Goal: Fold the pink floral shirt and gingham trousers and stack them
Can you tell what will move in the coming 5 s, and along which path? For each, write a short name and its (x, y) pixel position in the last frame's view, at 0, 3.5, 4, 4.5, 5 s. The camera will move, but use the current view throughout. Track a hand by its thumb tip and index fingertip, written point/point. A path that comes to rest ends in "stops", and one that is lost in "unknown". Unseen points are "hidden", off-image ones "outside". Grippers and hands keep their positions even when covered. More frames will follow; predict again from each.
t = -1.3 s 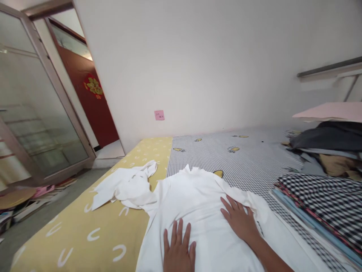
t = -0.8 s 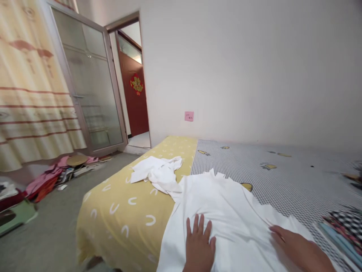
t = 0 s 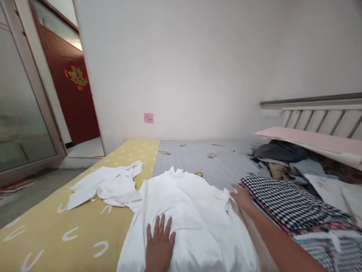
white long-sleeved shirt: (187, 219) (185, 206) (180, 204) (175, 203) (177, 199)
left hand: (168, 233)/(171, 218) (86, 270)/(100, 248) (109, 185)/(108, 193) (55, 214)/(54, 210) (76, 232)/(89, 224)
right hand: (231, 191)/(228, 186) (163, 230)/(159, 218) (163, 229)/(160, 217) (164, 232)/(161, 218) (164, 228)/(161, 217)

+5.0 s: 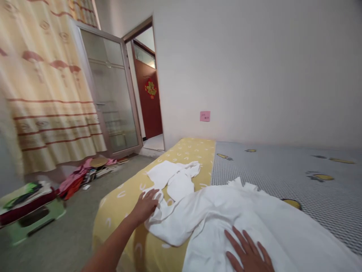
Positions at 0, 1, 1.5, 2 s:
white long-sleeved shirt: (257, 227) (264, 241) (267, 242) (261, 242)
left hand: (152, 208)/(159, 205) (197, 188)/(195, 191) (204, 183)/(208, 173) (217, 203)/(215, 192)
right hand: (233, 253)/(227, 234) (231, 251)/(227, 230) (231, 251)/(227, 228) (243, 231)/(237, 216)

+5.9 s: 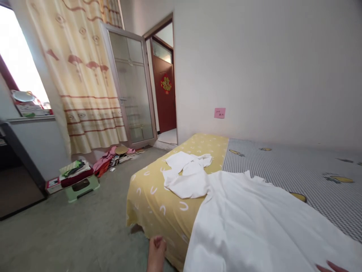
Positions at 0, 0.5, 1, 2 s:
left hand: (165, 238)/(163, 236) (162, 187)/(165, 176) (172, 166)/(171, 171) (262, 196)/(247, 183)

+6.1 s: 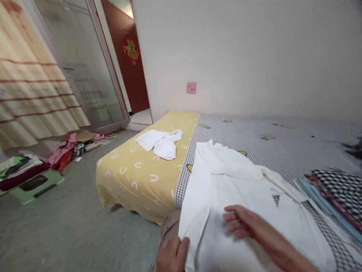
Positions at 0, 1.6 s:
white long-sleeved shirt: (238, 196) (239, 210)
right hand: (235, 204)/(224, 208) (195, 254)/(197, 240)

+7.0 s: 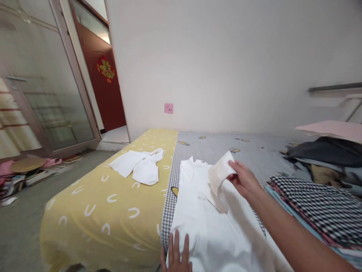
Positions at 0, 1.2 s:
white long-sleeved shirt: (212, 215) (222, 221)
right hand: (227, 163)/(231, 165) (231, 211)/(233, 213)

